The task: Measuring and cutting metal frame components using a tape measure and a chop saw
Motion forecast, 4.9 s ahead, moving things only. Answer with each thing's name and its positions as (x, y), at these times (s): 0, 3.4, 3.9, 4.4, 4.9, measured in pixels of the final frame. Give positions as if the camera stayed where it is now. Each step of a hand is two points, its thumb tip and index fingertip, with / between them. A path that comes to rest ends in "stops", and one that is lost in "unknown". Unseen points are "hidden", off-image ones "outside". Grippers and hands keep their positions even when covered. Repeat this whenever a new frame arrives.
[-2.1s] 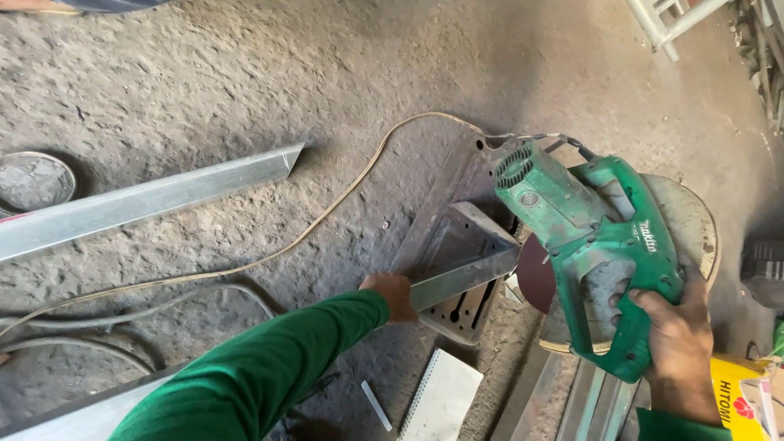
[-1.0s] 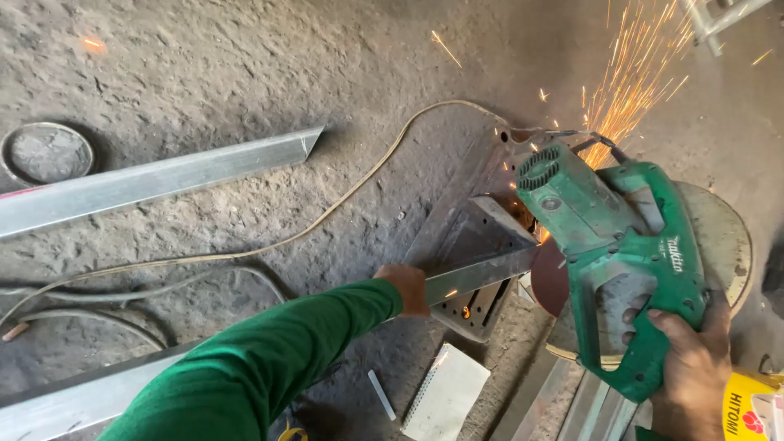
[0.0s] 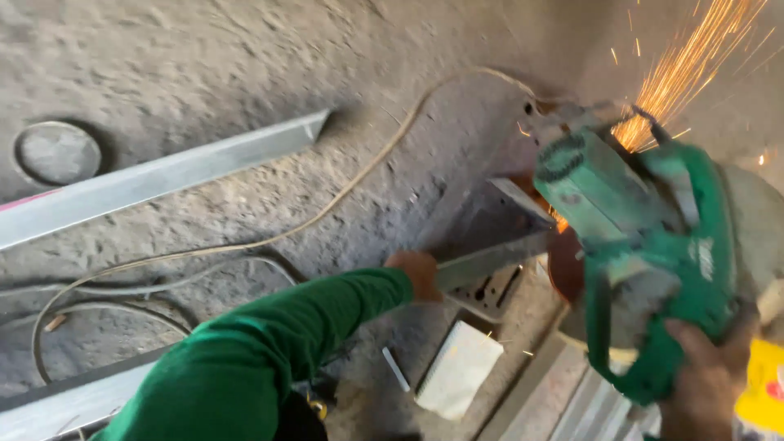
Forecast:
silver rectangular metal tube: (451, 274) (453, 265) (456, 274) (452, 258) (450, 257)
green Makita chop saw: (635, 245) hidden (562, 313) stops
left hand: (443, 302)/(426, 272) (449, 300)/(425, 265) (451, 296)/(431, 273) (447, 281)/(433, 245) (443, 285)/(427, 253)

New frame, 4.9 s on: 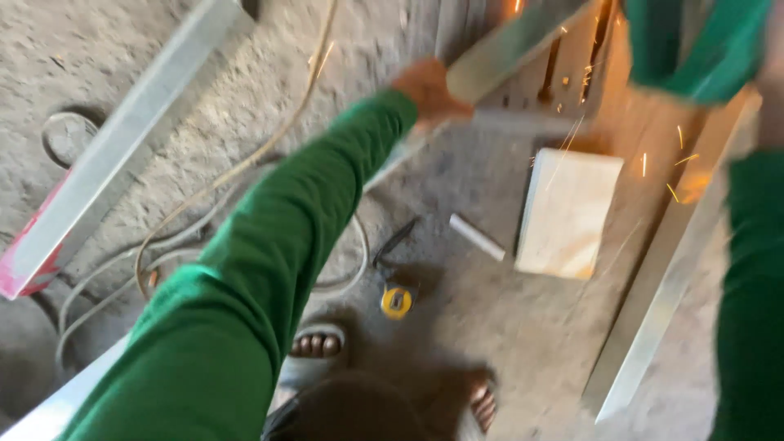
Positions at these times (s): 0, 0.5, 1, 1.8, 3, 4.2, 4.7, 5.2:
silver rectangular metal tube: (466, 80) (465, 93) (459, 83) (462, 85) (465, 90) (466, 84) (435, 128) (413, 144)
green Makita chop saw: (655, 49) outside outside outside outside outside outside outside
left hand: (469, 118)/(439, 93) (470, 125)/(440, 112) (463, 113)/(427, 119) (465, 113)/(433, 111) (468, 119)/(439, 107) (472, 123)/(435, 103) (442, 145)/(429, 132) (439, 141)/(430, 134)
right hand: outside/(737, 14) outside (714, 5)/outside (710, 8)/outside (651, 23)/outside outside unknown

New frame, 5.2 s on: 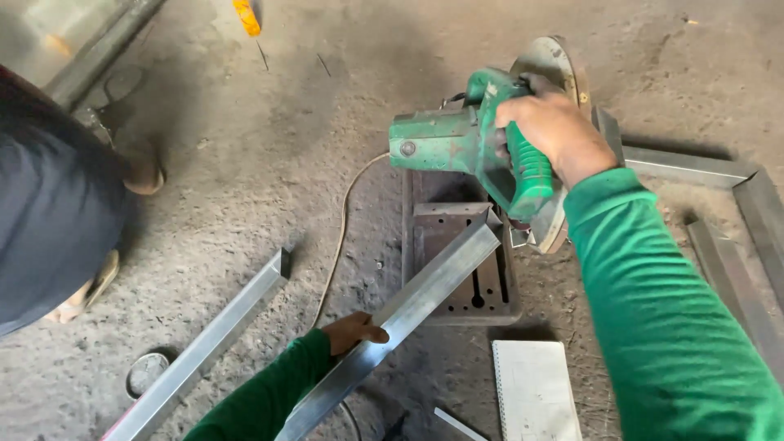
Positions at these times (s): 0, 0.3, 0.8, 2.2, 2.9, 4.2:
silver rectangular metal tube: (375, 343) (377, 341) (409, 331) (371, 399) (372, 406) (426, 311)
green Makita chop saw: (488, 149) (483, 151) (479, 152) (487, 170) (487, 170) (472, 153)
left hand: (387, 339)/(391, 334) (398, 332)/(394, 324) (412, 367)/(405, 336) (376, 427)/(363, 398) (375, 425)/(363, 384) (429, 340)/(421, 321)
right hand: (501, 123)/(523, 79) (497, 126)/(504, 95) (495, 127)/(516, 90) (724, 309)/(719, 281) (699, 316)/(695, 297) (486, 127)/(520, 101)

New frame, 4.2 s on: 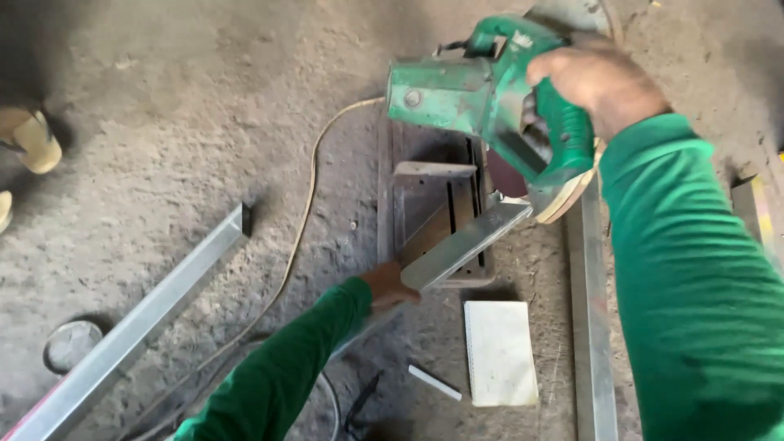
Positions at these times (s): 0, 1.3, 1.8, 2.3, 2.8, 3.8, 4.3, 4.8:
silver rectangular metal tube: (414, 277) (405, 279) (397, 277) (360, 275) (400, 291) (375, 280) (368, 273) (373, 286)
green Makita chop saw: (496, 110) (497, 121) (495, 120) (495, 118) (489, 127) (491, 127) (491, 127) (487, 136)
left hand: (420, 305)/(406, 286) (410, 305)/(404, 279) (400, 304)/(399, 281) (365, 312)/(358, 285) (406, 322)/(394, 296) (380, 311)/(377, 280) (375, 298)/(369, 276) (378, 314)/(377, 286)
right hand: (525, 82)/(559, 56) (524, 107)/(551, 76) (524, 105)/(565, 68) (526, 104)/(541, 96) (519, 108)/(553, 89) (525, 114)/(567, 74) (511, 125)/(526, 117) (521, 129)/(523, 112)

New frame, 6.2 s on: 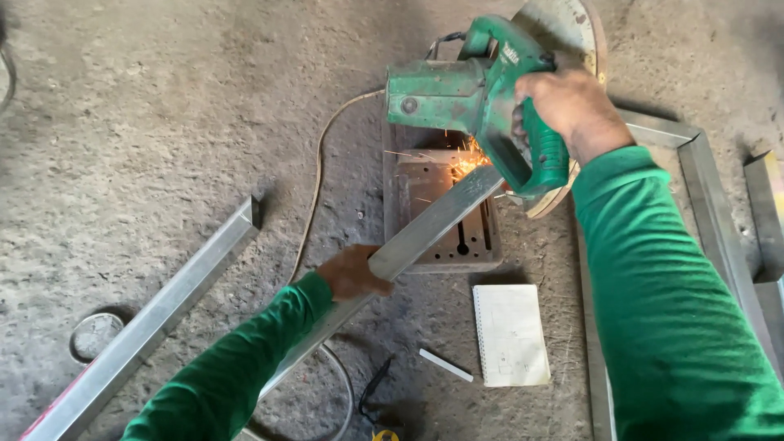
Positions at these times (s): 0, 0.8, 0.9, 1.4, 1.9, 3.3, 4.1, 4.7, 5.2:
silver rectangular metal tube: (385, 263) (380, 263) (376, 259) (387, 266) (375, 259) (377, 285) (419, 296) (388, 284) (410, 267)
left hand: (392, 295)/(392, 262) (386, 292)/(384, 267) (384, 287)/(380, 262) (392, 297)/(391, 261) (382, 287)/(380, 260) (388, 299)/(383, 284) (417, 337)/(417, 276) (395, 308)/(390, 259) (414, 300)/(415, 239)
right hand: (521, 95)/(521, 88) (517, 94)/(541, 68) (516, 93)/(533, 68) (519, 93)/(517, 101) (518, 85)/(523, 106) (520, 95)/(519, 104) (522, 91)/(524, 84) (519, 87)/(526, 90) (517, 91)/(523, 80)

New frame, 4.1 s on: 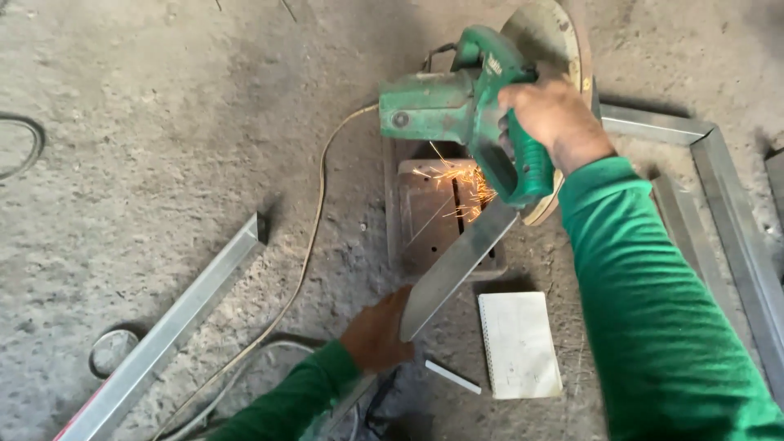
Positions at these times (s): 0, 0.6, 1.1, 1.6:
silver rectangular metal tube: (416, 309) (387, 297) (406, 280) (396, 278)
left hand: (416, 350)/(414, 289) (393, 321)/(389, 272) (411, 313)/(411, 252) (398, 305)/(394, 256)
right hand: (502, 103)/(504, 96) (499, 99)/(507, 102) (497, 103)/(503, 92) (523, 81)/(508, 85)

